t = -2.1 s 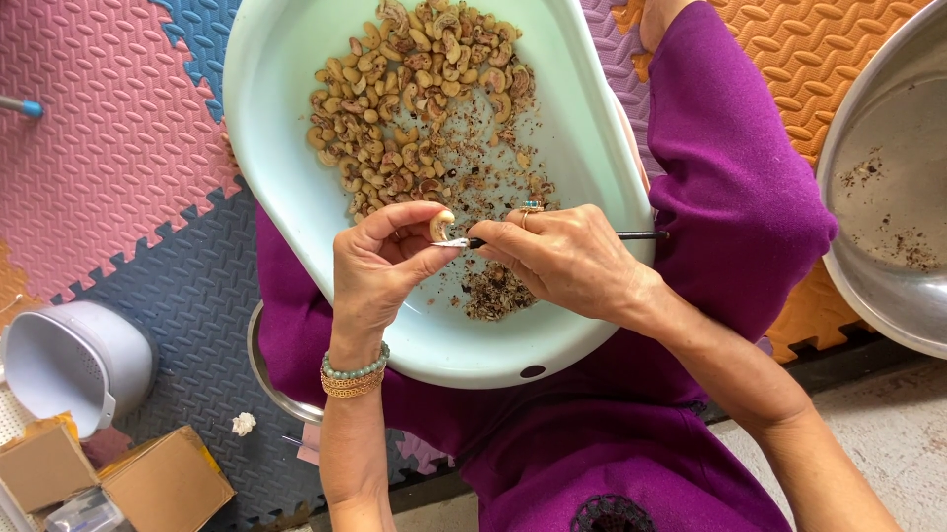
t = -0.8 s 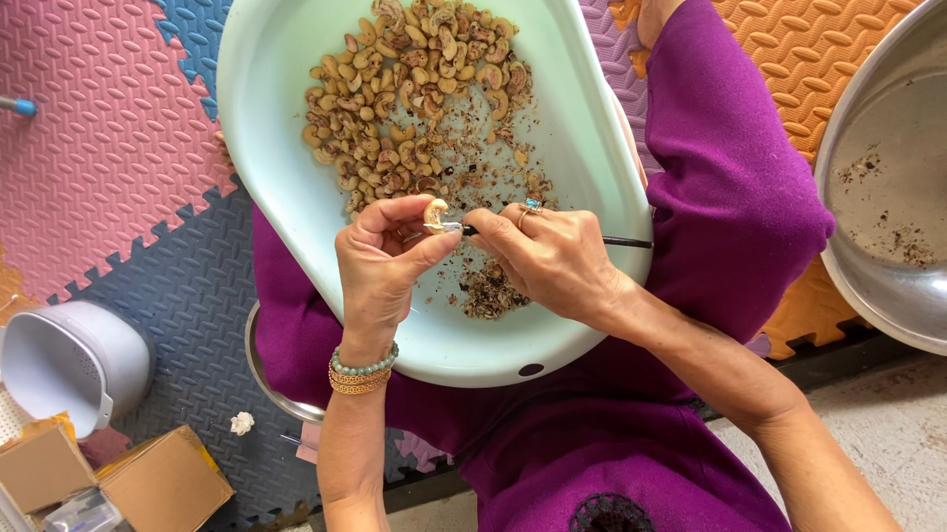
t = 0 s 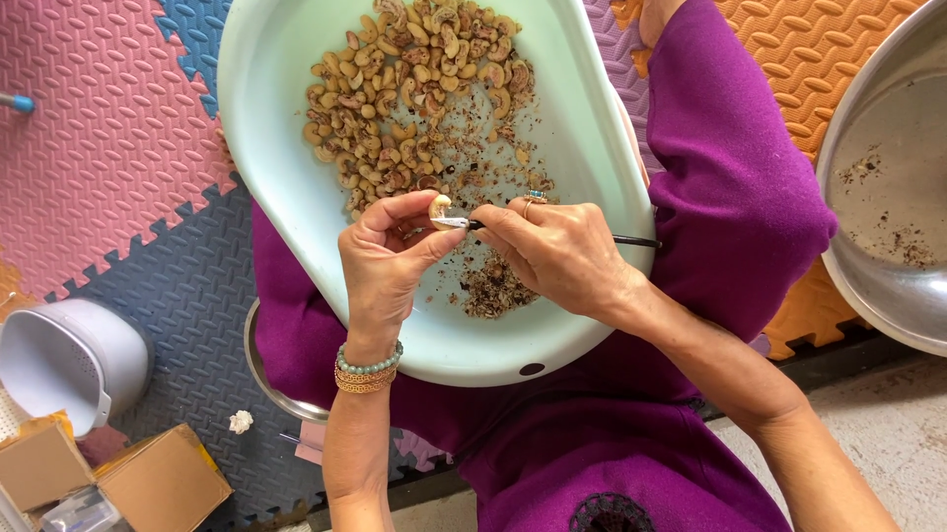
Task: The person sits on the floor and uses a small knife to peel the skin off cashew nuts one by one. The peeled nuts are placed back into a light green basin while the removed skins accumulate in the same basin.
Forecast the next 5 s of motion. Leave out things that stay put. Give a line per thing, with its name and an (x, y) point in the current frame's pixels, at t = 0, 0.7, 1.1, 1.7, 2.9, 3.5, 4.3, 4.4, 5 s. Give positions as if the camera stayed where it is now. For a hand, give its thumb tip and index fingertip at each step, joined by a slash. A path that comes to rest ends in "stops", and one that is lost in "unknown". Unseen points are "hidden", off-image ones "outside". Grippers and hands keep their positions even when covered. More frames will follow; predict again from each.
small black-handled knife: (473, 225) (471, 215) (473, 214) (478, 213) (467, 205) (472, 211) (473, 211) (469, 208) (478, 198)
cashew nut: (438, 208) (436, 203) (440, 200) (439, 195) (435, 197) (439, 202) (440, 203) (437, 202) (461, 216)
left hand: (469, 234)/(435, 196) (467, 224)/(434, 189) (449, 220)/(433, 186) (455, 212)/(432, 182) (438, 211)/(430, 188) (439, 216)/(431, 191) (440, 216)/(432, 191) (439, 215)/(432, 190) (459, 230)/(458, 198)
right hand: (485, 224)/(476, 220) (481, 221)/(472, 211) (482, 219)/(473, 208) (486, 217)/(476, 201) (488, 209)/(465, 188) (481, 216)/(473, 206) (484, 214)/(471, 205) (493, 210)/(468, 189) (484, 207)/(472, 192)

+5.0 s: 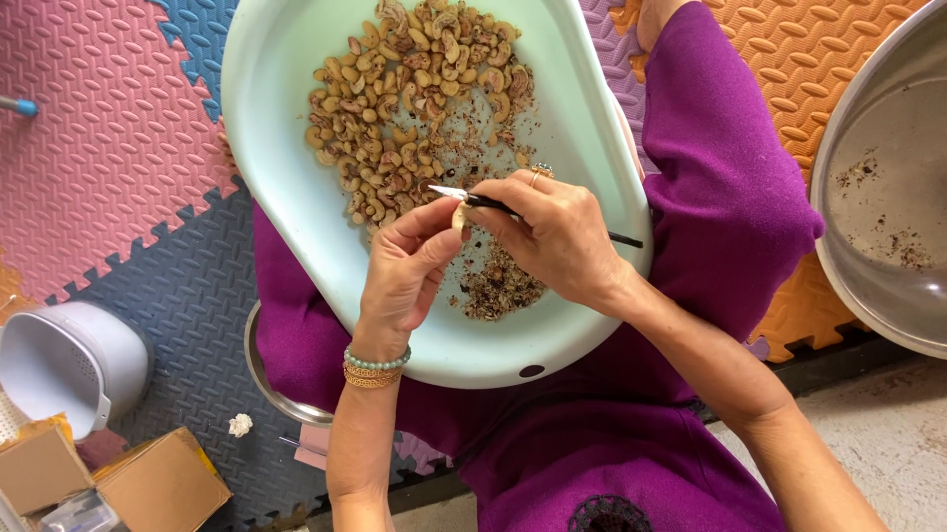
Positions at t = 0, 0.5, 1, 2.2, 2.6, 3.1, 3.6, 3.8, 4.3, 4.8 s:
small black-handled knife: (475, 199) (479, 193) (490, 235) (479, 246) (491, 226) (495, 205) (490, 215) (483, 229) (480, 234) (476, 223)
cashew nut: (459, 217) (466, 214) (445, 216) (438, 225) (449, 228) (464, 225) (450, 218) stops
left hand: (456, 231)/(455, 200) (455, 230)/(461, 195) (445, 235)/(437, 197) (420, 226)/(417, 215) (431, 232)/(427, 216) (449, 234)/(448, 216) (447, 232)/(449, 204) stops
right hand: (480, 208)/(469, 193) (484, 205)/(480, 198) (506, 240)/(482, 233) (487, 254)/(471, 241) (477, 249)/(477, 227) (483, 227)/(479, 213) (487, 223)/(475, 206) (491, 234)/(478, 224) (489, 235)/(473, 232) (480, 230)/(474, 216)

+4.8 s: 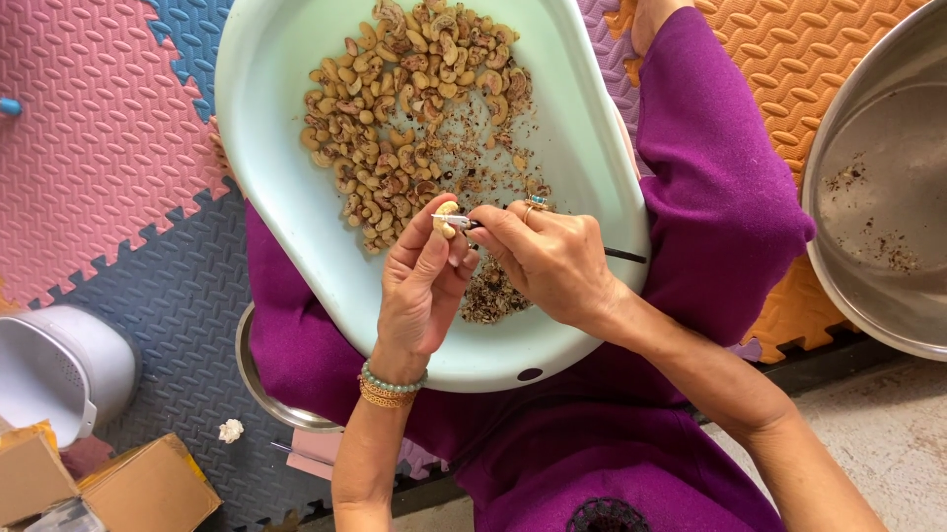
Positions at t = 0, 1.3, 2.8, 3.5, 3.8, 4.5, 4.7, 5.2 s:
small black-handled knife: (473, 223) (502, 199) (495, 194) (484, 202) (491, 200) (467, 228) (465, 228) (472, 201)
cashew nut: (444, 219) (429, 286) hidden hidden hidden hidden hidden hidden
cashew nut: hidden hidden (410, 170) (465, 232) (463, 226) (424, 203) (427, 203) (441, 221)
left hand: (443, 236)/(449, 198) (424, 296)/(436, 257) (409, 182)/(403, 165) (464, 252)/(453, 208) (470, 247)/(466, 210) (436, 225)/(414, 194) (432, 226)/(410, 195) (450, 238)/(434, 210)
right hand: (478, 230)/(472, 215) (509, 205)/(497, 200) (494, 211)/(485, 186) (477, 220)/(474, 225) (480, 217)/(473, 218) (473, 231)/(457, 216) (474, 235)/(459, 222) (484, 211)/(468, 196)

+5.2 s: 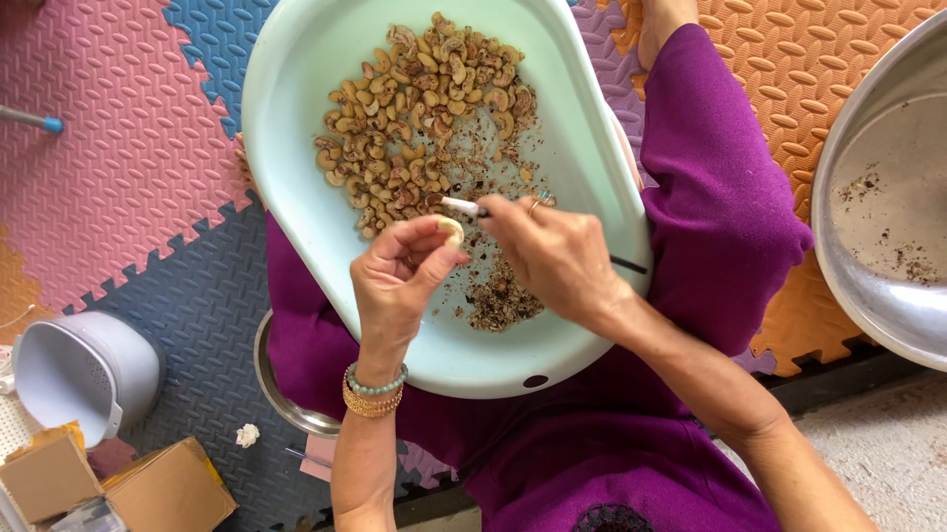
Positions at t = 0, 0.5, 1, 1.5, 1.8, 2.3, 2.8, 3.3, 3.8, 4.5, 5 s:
small black-handled knife: (481, 211) (476, 237) (486, 215) (492, 215) (497, 211) (485, 234) (473, 237) (470, 235) (462, 227) (463, 198) (462, 228)
cashew nut: (451, 231) (440, 213) (456, 231) (470, 246) (463, 234) (452, 228) (442, 217) (439, 217) (433, 212) (436, 220) (431, 212)
left hand: (460, 247)/(445, 220) (443, 233)/(430, 203) (452, 241)/(449, 216) (458, 248)/(466, 232) (454, 242)/(461, 226) (441, 238)/(443, 224) (432, 233)/(433, 219) (428, 230)/(429, 216) (423, 225)/(423, 212) stops
right hand: (493, 220)/(477, 207) (484, 240)/(468, 227) (493, 220)/(482, 208) (479, 233)/(478, 226) (488, 232)/(482, 231) (490, 239)/(473, 226) (479, 244)/(464, 228) (476, 239)/(464, 225) (471, 232)/(459, 220) (471, 206)/(463, 198) (469, 235)/(459, 225)

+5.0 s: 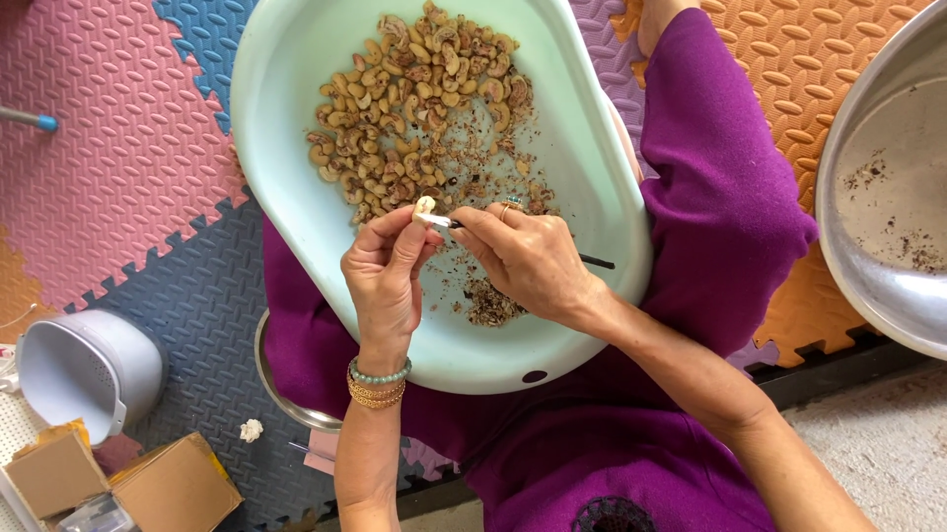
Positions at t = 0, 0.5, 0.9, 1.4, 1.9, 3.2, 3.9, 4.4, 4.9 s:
small black-handled knife: (454, 223) (456, 204) (461, 218) (452, 232) (452, 230) (468, 205) (471, 200) (474, 203) (466, 216)
cashew nut: (423, 207) (430, 217) (436, 223) (423, 217) (422, 221) (360, 293) hidden hidden hidden
left hand: (420, 224)/(413, 209) (426, 231)/(420, 216) (434, 233)/(431, 217) (421, 230)/(416, 217) (424, 232)/(416, 222) (382, 303)/(344, 290) (284, 212)/(284, 197) (343, 132)/(339, 119) (429, 223)/(420, 210)
right hand: (461, 230)/(451, 220) (466, 210)/(451, 205) (461, 226)/(450, 212) (460, 234)/(451, 227) (458, 233)/(449, 225) (481, 212)/(466, 210) (482, 208)/(472, 208) (485, 211)/(473, 213) (476, 221)/(461, 215)

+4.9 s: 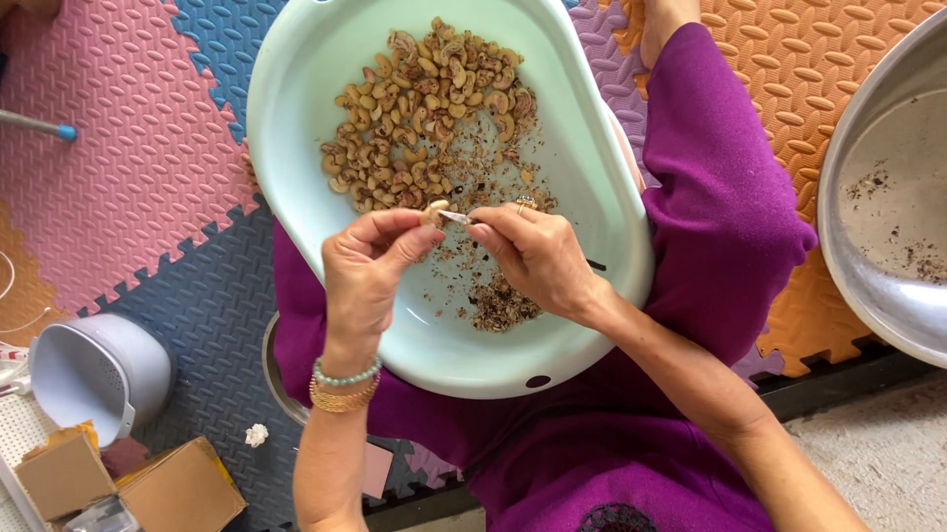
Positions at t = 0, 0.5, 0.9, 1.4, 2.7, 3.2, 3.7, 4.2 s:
cashew nut: (435, 211) (442, 211) (442, 212) (445, 215) (439, 213) (461, 225) (455, 227) (437, 212)
left hand: (436, 226)/(428, 215) (441, 229)/(431, 218) (441, 230)/(433, 221) (445, 233)/(436, 224) (436, 231)/(429, 224) (459, 240)/(453, 229) (448, 237)/(448, 229) (429, 231)/(430, 221)

